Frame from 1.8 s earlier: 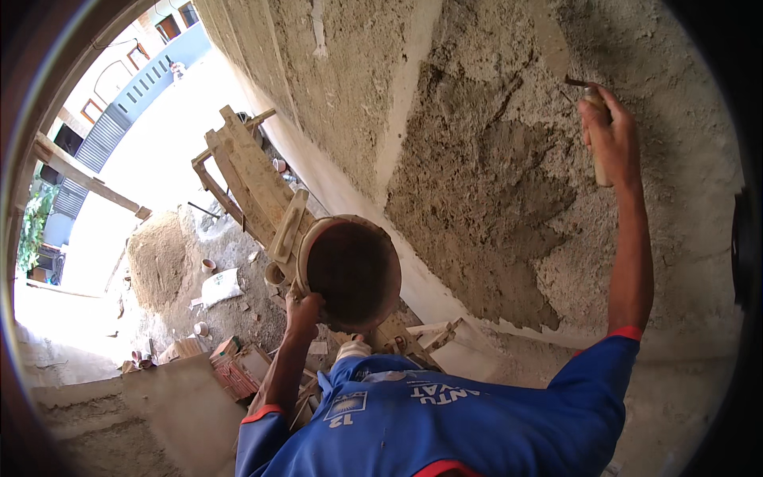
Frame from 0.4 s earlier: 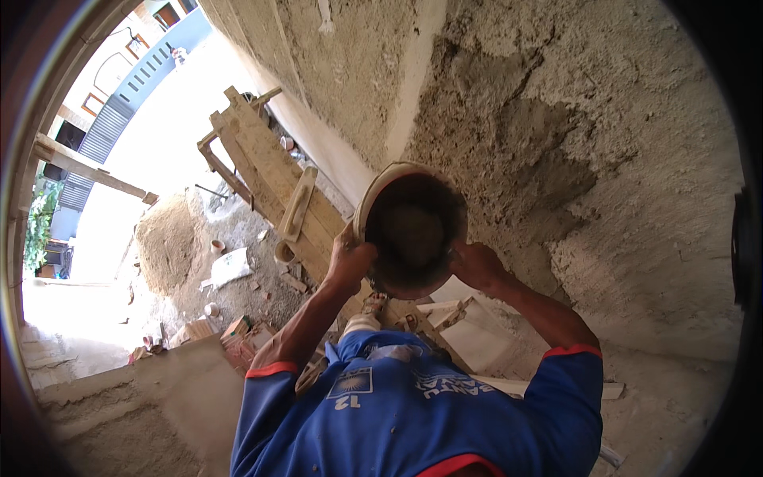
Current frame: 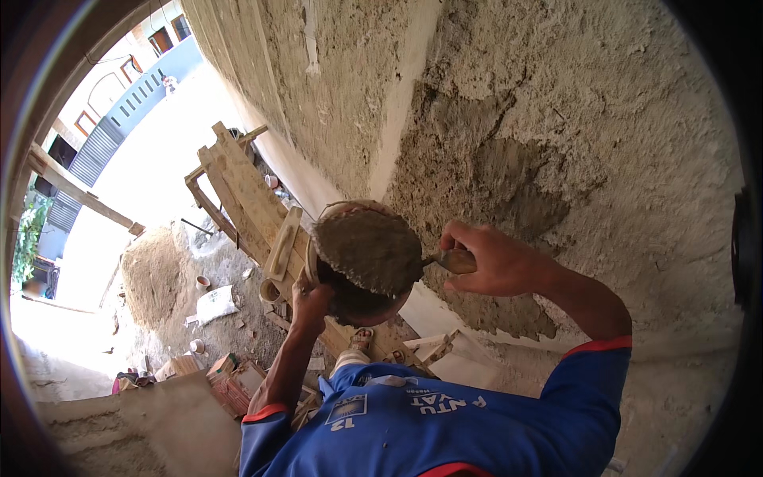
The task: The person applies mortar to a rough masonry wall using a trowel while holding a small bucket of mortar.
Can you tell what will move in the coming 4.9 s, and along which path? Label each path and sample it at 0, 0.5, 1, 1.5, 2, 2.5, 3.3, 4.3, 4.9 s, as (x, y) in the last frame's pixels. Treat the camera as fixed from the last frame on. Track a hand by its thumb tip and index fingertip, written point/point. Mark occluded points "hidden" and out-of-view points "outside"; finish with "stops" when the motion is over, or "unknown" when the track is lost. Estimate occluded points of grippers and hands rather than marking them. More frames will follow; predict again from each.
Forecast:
small mortar bucket: (358, 272) (348, 279) (370, 284) (339, 298) (325, 296) (339, 304) (428, 284) (381, 286) (371, 299)
wooden-handled trowel: (393, 254) (577, 44) (438, 172) (486, 127) (423, 167) (603, 89) (445, 285) (431, 279) (598, 145)
left hand: (329, 288)/(326, 268) (318, 305)/(314, 283) (338, 303)/(336, 283) (315, 320)/(310, 301) (300, 321)/(296, 304) (314, 331)/(310, 313) (389, 293)/(392, 259) (349, 306)/(345, 296) (341, 322)/(340, 320)
right hand: (450, 281)/(446, 246) (574, 64)/(577, 66) (453, 185)/(457, 177) (501, 142)/(506, 135) (502, 207)/(497, 170) (595, 122)/(587, 106) (466, 299)/(465, 292) (490, 306)/(490, 276) (608, 177)/(606, 156)

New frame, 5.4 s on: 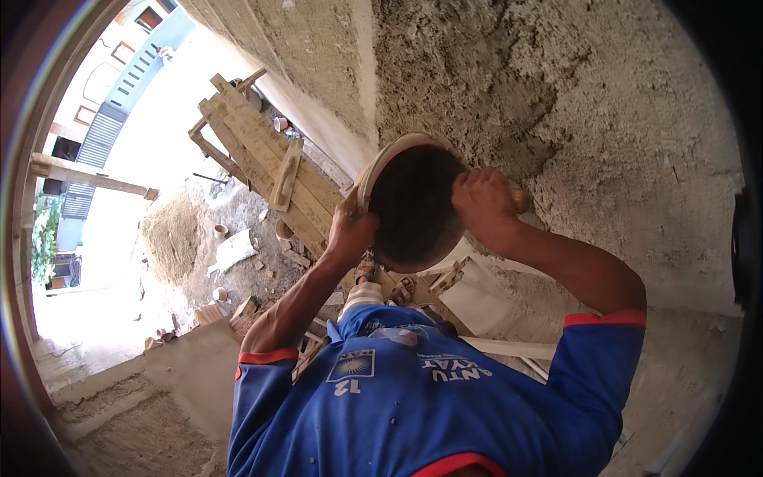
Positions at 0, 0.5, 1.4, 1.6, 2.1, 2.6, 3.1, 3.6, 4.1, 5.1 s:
small mortar bucket: (414, 204) (444, 215) (411, 205) (385, 213) (384, 230) (437, 214) (442, 207) (446, 214) (443, 231) (386, 244)
wooden-handled trowel: (459, 194) (445, 248) (449, 203) (422, 225) (637, 107) (468, 244) (453, 224) hidden hidden (470, 291)
left hand: (375, 220)/(377, 191) (410, 218)/(410, 186) (376, 223)/(375, 210) (354, 231)/(354, 217) (351, 253)/(354, 254) (399, 246)/(399, 220) (394, 214)/(404, 184) (410, 226)/(413, 195) (411, 244)/(409, 211) (361, 266)/(357, 248)
right hand: (475, 195)/(477, 185) (446, 261)/(443, 246) (484, 237)/(486, 210) (505, 267)/(504, 222) (644, 139)/(639, 114) (466, 262)/(462, 251) (464, 248)/(458, 228) (489, 254)/(489, 248) (438, 281)/(441, 263) (520, 299)/(518, 280)

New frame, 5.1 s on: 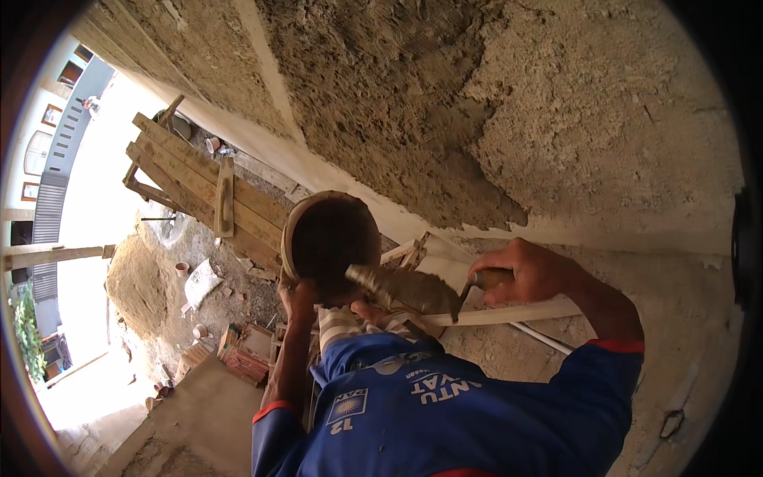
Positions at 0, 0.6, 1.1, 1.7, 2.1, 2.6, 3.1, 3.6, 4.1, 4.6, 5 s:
small mortar bucket: (331, 248) (370, 229) (382, 202) (370, 197) (391, 207) (391, 207) (353, 208) (376, 210) (331, 180) (286, 151) (301, 162)
wooden-handled trowel: (427, 291) (465, 253) (401, 212) hidden hidden hidden (324, 228) (352, 222) (409, 329) (413, 231) (413, 174)
left hand: (312, 278)/(302, 261) (335, 263)/(329, 238) (344, 236)/(340, 211) (322, 206)/(328, 180) (348, 208)/(351, 180) (349, 188)/(362, 171) (318, 197)/(341, 168) (331, 191)/(352, 174) (293, 161)/(312, 150) (247, 139)/(264, 127) (264, 145)/(282, 133)
right hand: (487, 288)/(480, 265) (489, 278)/(482, 259) (412, 233)/(407, 209) (413, 240)/(412, 226) (406, 258)/(404, 246) (398, 266)/(406, 249) (305, 238)/(320, 223) (321, 245)/(330, 239) (372, 331)/(398, 320) (444, 182)/(457, 203) (355, 179)/(382, 180)

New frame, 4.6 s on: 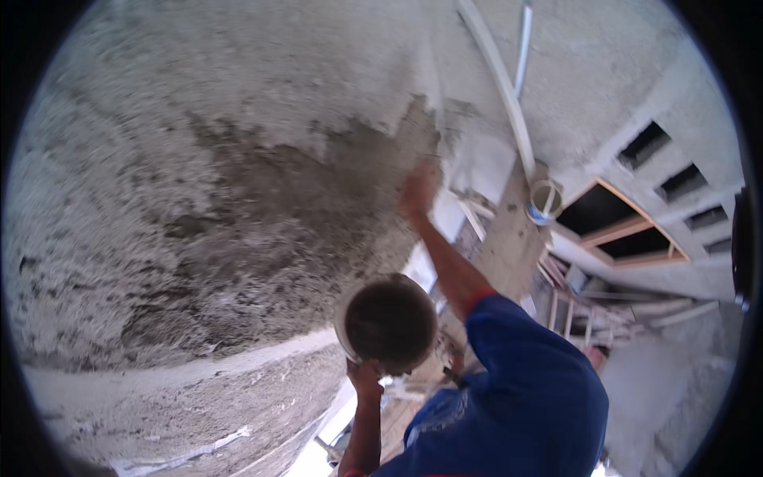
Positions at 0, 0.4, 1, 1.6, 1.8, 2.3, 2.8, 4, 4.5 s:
small mortar bucket: (386, 324) (397, 308) (427, 256) (433, 251) (439, 250) (434, 226) (408, 267) (433, 247) (447, 250)
wooden-handled trowel: (453, 193) (403, 200) (453, 261) (452, 267) (457, 280) (440, 257) (553, 158) (470, 246) (462, 238)
left hand: (374, 362)/(363, 346) (381, 343)/(370, 328) (404, 300)/(390, 276) (407, 289)/(393, 259) (419, 286)/(406, 259) (411, 270)/(398, 250) (390, 305)/(379, 292) (410, 291)/(393, 267) (401, 284)/(393, 252)
right hand: (405, 173)/(422, 159) (413, 250)/(411, 228) (473, 284)/(470, 270) (479, 280)/(476, 271) (464, 295)/(460, 291) (461, 286)/(448, 279) (545, 190)/(540, 168) (485, 267)/(486, 252) (491, 269)/(481, 248)

